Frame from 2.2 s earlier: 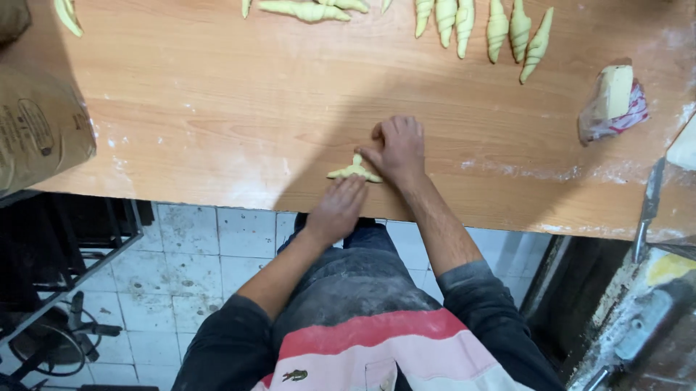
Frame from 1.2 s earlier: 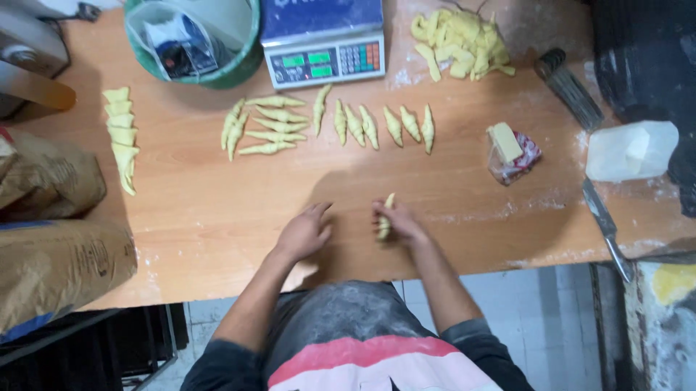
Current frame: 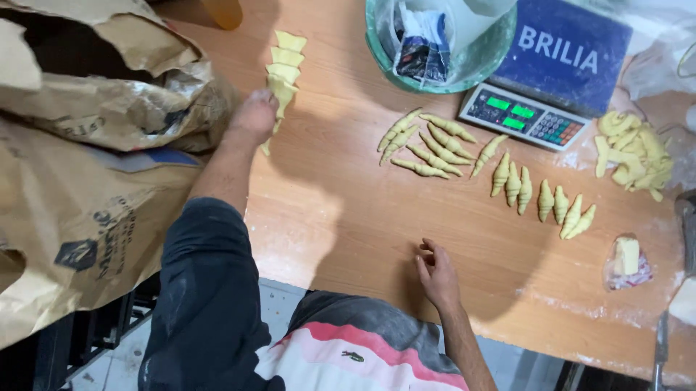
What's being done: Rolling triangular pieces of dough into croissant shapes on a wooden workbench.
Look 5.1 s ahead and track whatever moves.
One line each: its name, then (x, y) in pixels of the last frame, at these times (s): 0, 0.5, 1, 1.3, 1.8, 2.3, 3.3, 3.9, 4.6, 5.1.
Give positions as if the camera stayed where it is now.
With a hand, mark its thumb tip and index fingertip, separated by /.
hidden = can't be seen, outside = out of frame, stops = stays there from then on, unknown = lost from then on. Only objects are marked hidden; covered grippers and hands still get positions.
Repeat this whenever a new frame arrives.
triangular piece of dough: (280, 101) (377, 231) (450, 288) (466, 286) (452, 254) (471, 275) (513, 272) (479, 274) stops
narrow dough strip: (601, 155) (601, 155) (601, 155) (601, 155) (601, 155) (601, 155) (594, 200) (475, 286) (484, 330) (512, 314)
left hand: (267, 116)/(269, 104) (369, 233)/(375, 217) (467, 263)/(458, 268) (476, 274)/(462, 269) (430, 252)/(424, 258) (454, 296)/(450, 293) (528, 308)/(515, 291) (475, 306)/(466, 298) (488, 342)/(488, 336) (502, 325)/(500, 317)
right hand: (418, 258)/(426, 241) (392, 250)/(395, 224) (474, 309)/(464, 306) (519, 302)/(503, 299) (511, 263)/(505, 263) (503, 232)/(507, 227) (613, 209)/(620, 201) (502, 283)/(498, 275) (504, 334)/(497, 338) (555, 319)/(548, 314)

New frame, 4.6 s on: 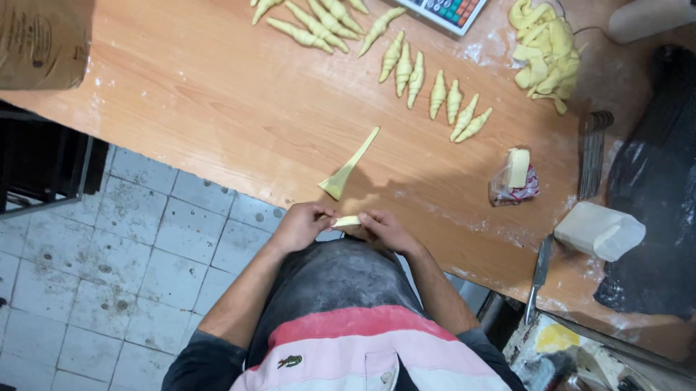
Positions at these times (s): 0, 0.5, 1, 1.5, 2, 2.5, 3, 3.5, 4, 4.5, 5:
narrow dough strip: (347, 222) (377, 205) (399, 217) (418, 241) (389, 214) (339, 189) (351, 177) (353, 161) (350, 159) (352, 154) (362, 145)
short dough scrap: hidden hidden hidden (424, 195) (512, 125) stops
left hand: (333, 222)/(336, 219) (352, 207)/(355, 202) (392, 218)/(395, 203) (422, 240)/(418, 237) (385, 218)/(382, 178) (337, 192)/(337, 188) (326, 195)/(326, 192) (335, 184)/(329, 182) (332, 191)/(332, 178) (360, 190)/(348, 168) (364, 170)/(357, 149)
right hand: (360, 222)/(356, 229) (406, 203)/(404, 203) (404, 218)/(403, 214) (445, 193)/(445, 189) (389, 223)/(382, 203) (374, 152)/(373, 147) (375, 165)/(371, 163) (365, 141)/(363, 138) (366, 141)/(365, 137) (368, 137)/(364, 132) (375, 132)/(368, 126)

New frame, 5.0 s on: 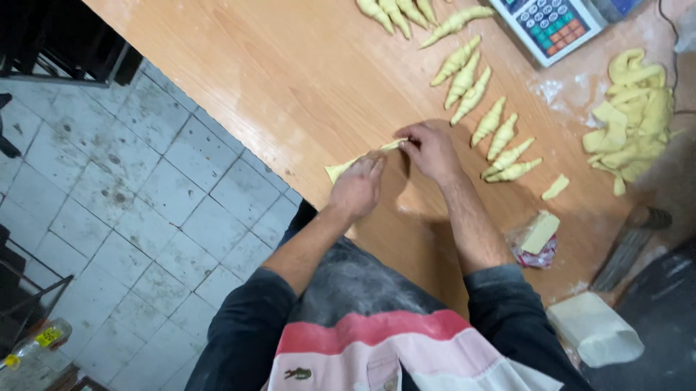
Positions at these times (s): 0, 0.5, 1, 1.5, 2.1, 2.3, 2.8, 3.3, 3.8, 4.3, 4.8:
triangular piece of dough: (348, 165) (354, 160) (345, 168) (346, 173) (366, 157) (368, 161) (373, 161) (275, 177) (198, 215) (328, 98) (335, 105)
narrow dough strip: (385, 148) (391, 138) hidden hidden (377, 150) (377, 155) (388, 150) (254, 199) (185, 227) (338, 79) (348, 89)
left hand: (375, 175)/(377, 150) (390, 168)/(399, 143) (394, 160)/(410, 133) (393, 153)/(408, 129) (339, 172)/(331, 155) (342, 177)/(336, 166) (345, 181)/(354, 165) (261, 172)/(273, 151) (185, 194)/(200, 188) (284, 118)/(304, 118) (295, 125)/(309, 116)
right hand: (402, 141)/(398, 132) (408, 137)/(405, 131) (415, 131)/(413, 125) (428, 143)/(421, 125) (410, 138)/(414, 129) (409, 144)/(411, 139) (340, 211)/(352, 173) (295, 176)/(311, 160) (210, 215)/(217, 206) (317, 142)/(318, 133) (323, 146)/(325, 135)

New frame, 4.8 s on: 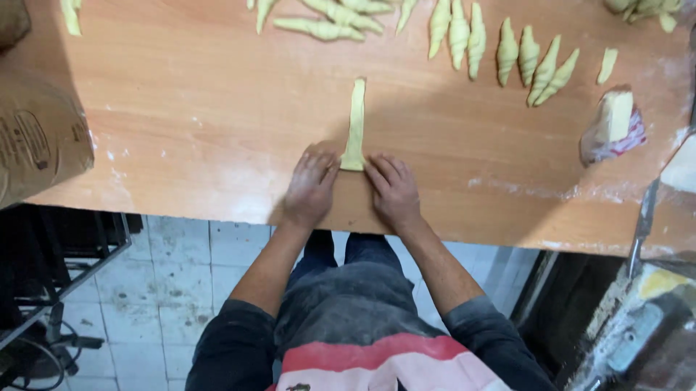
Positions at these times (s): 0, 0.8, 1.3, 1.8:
narrow dough strip: (357, 117) (356, 125) (354, 123) (355, 136)
left hand: (332, 182)/(338, 165) (341, 181)/(348, 161) (348, 161)/(343, 128) (352, 195)/(348, 166)
right hand: (370, 184)/(366, 173) (363, 181)/(361, 170) (352, 160)/(362, 133) (350, 197)/(359, 166)

